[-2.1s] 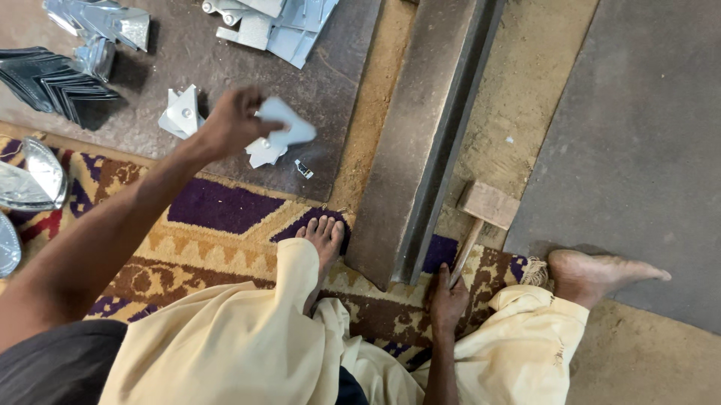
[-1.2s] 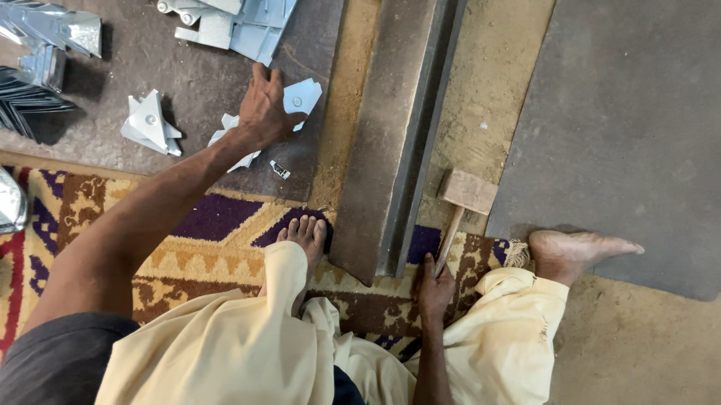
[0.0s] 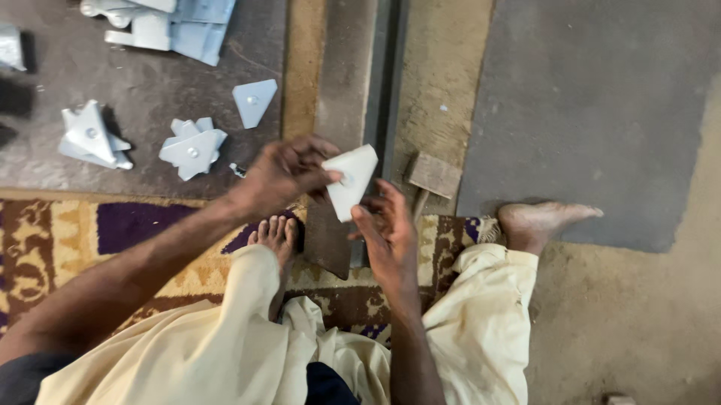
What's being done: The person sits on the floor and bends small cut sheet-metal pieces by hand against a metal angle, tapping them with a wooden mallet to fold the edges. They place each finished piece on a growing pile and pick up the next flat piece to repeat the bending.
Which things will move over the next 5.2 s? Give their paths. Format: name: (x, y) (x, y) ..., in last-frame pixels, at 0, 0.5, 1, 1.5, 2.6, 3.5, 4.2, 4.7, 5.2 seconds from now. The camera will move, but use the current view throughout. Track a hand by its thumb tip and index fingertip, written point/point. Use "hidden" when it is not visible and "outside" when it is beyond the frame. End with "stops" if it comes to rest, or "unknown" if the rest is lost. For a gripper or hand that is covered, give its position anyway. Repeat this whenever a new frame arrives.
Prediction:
wooden mallet: (433, 178) (433, 178) (433, 178) (433, 178) (433, 178) (431, 180) (452, 144) (581, 59) (711, 110)
triangular sheet-metal piece: (349, 180) (374, 199) (367, 200) (365, 197) (357, 163) hidden hidden hidden hidden
triangular sheet-metal piece: (254, 100) (257, 98) (250, 99) (258, 100) (358, 155) (359, 73) stops
left hand: (332, 173)/(337, 158) (262, 118)/(237, 82) (254, 116)/(225, 84) (256, 100)/(240, 80) (341, 176)/(336, 149) (353, 40)/(342, 79) (353, 42)/(350, 74) stops
right hand: (369, 213)/(376, 191) (376, 208)/(367, 195) (373, 210)/(364, 201) (374, 207)/(365, 201) (345, 196)/(368, 168) (393, 237)/(410, 239) (409, 219)/(399, 236) (441, 169)/(414, 188) (512, 215)/(468, 214)

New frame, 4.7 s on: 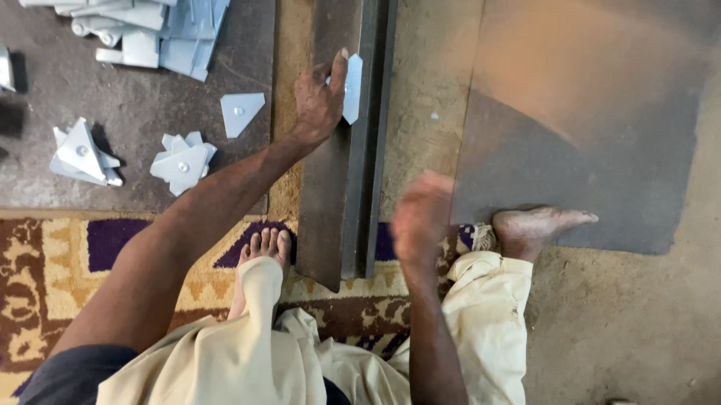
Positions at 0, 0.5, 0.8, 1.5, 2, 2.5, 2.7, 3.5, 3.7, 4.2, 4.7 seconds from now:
wooden mallet: (563, 73) (688, 124) (469, 121) (406, 65) (516, 111) (466, 101) (540, 130) (627, 169) (396, 116) (439, 90) (566, 148)
left hand: (343, 56)/(341, 85) (343, 57)/(337, 84) (345, 42)/(333, 51) (343, 55)/(333, 80) (339, 68)/(349, 41) (347, 50)/(336, 84) (349, 46)/(332, 88) (335, 45)/(333, 71) (334, 42)/(331, 67) (329, 42)/(324, 71) (324, 50)/(322, 82)
right hand: (431, 180)/(405, 199) (500, 227)/(457, 225) (438, 208)/(413, 231) (434, 163)/(413, 179) (445, 206)/(412, 225) (438, 199)/(408, 207) (466, 185)/(434, 197) (501, 231)/(464, 232) (441, 207)/(416, 211) (425, 167)/(398, 180) (454, 185)/(421, 198)

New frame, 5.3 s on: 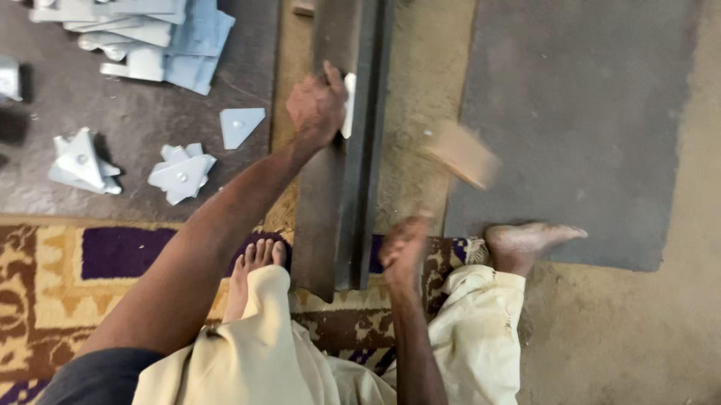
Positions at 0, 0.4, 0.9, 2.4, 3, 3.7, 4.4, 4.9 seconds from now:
wooden mallet: (458, 160) (492, 163) (414, 115) (433, 196) (418, 189) (419, 201) (424, 198) (428, 157)
triangular sheet-metal piece: (347, 106) (357, 108) (357, 109) (88, 143) (97, 157) stops
triangular sheet-metal piece: (239, 126) (239, 126) (239, 126) (239, 126) (260, 114) (308, 106) (355, 109) (360, 107)
left hand: (331, 62)/(326, 91) (344, 65)/(342, 90) (341, 69)/(337, 94) (138, 167)/(136, 148) (264, 131)/(249, 92) (307, 103)/(306, 102) (346, 74)/(338, 108) (354, 75)/(347, 109)
right hand: (425, 217)/(396, 227) (433, 206)/(408, 223) (414, 188)/(395, 209) (394, 271)/(408, 272) (379, 271)/(402, 269) (379, 283)/(402, 285) (420, 262)/(407, 280) (402, 229)/(395, 251)

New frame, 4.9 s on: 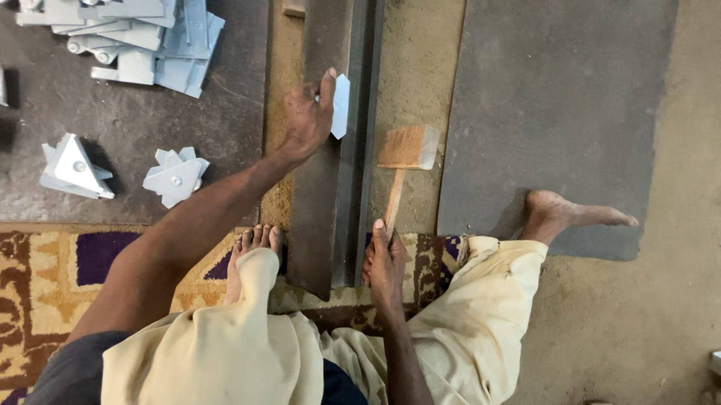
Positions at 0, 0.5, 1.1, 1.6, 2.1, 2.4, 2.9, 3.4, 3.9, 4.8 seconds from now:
wooden mallet: (407, 154) (595, 93) (457, 96) (469, 123) (596, 104) (430, 68) (565, 137) (493, 119) (395, 91) (629, 155)
triangular sheet-metal piece: (339, 106) (340, 107) (340, 108) (339, 108) (338, 105) (338, 101) (339, 100) (339, 92) stops
left hand: (332, 73)/(326, 108) (332, 75)/(329, 106) (336, 77)/(332, 90) (330, 76)/(327, 100) (334, 86)/(330, 76) (336, 79)/(329, 58) (331, 80)/(331, 74) (332, 62)/(326, 94) (334, 56)/(325, 89) (325, 44)/(319, 74)
right hand: (382, 225)/(376, 247) (486, 225)/(441, 224) (430, 201)/(404, 219) (430, 207)/(405, 230) (480, 212)/(442, 222) (437, 177)/(409, 191) (464, 219)/(424, 232) (432, 196)/(403, 220) (384, 180)/(376, 211) (486, 210)/(448, 213)

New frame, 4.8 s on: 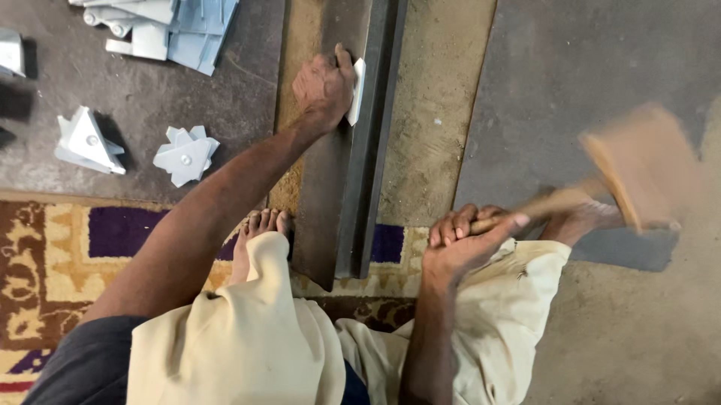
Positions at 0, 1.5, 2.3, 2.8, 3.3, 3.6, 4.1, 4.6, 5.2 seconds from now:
wooden mallet: (636, 171) (433, 159) (415, 176) stops
triangular sheet-metal piece: (356, 91) (356, 93) (94, 140) stops
triangular sheet-metal piece: hidden (188, 157) (188, 157) (188, 157) (191, 159) (191, 157) (231, 128) (254, 112) (248, 113)
left hand: (343, 43)/(336, 71) (342, 45)/(336, 82) (97, 161)/(100, 136) (201, 166)/(165, 125) (198, 178)/(170, 147) (198, 178)/(169, 151) (224, 128)/(217, 119) (263, 110)/(229, 73) (260, 126)/(220, 83)
right hand: (489, 215)/(452, 215) (406, 226)/(393, 252) (380, 234)/(384, 254) stops

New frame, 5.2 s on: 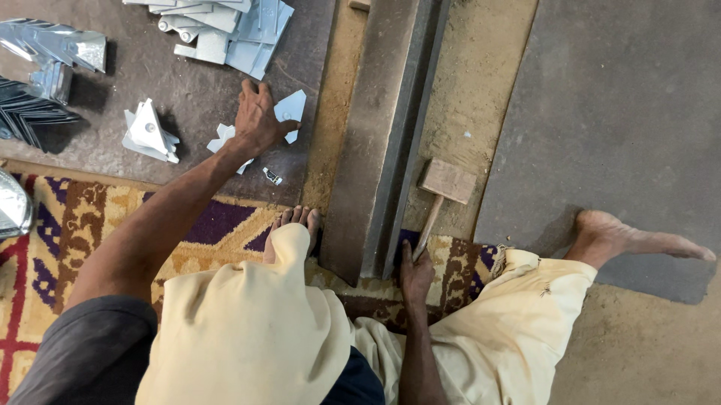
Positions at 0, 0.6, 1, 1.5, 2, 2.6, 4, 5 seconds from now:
triangular sheet-metal piece: (290, 113) (302, 105) (296, 112) (302, 112) (295, 114) (293, 115) (350, 208) (346, 208)
left hand: (299, 125)/(267, 83) (291, 100)/(297, 93) (283, 103)/(253, 67) (303, 131)/(291, 98) (298, 137)/(282, 105) (293, 135)/(275, 106) (355, 198)/(352, 188) (328, 191)/(334, 184)
right hand: (407, 244)/(407, 260) (406, 244)/(408, 259) (406, 244)/(410, 257) (407, 244)/(410, 259) (407, 244)/(410, 260) (406, 245)/(415, 255) (334, 234)/(366, 173) (346, 229)/(373, 180)

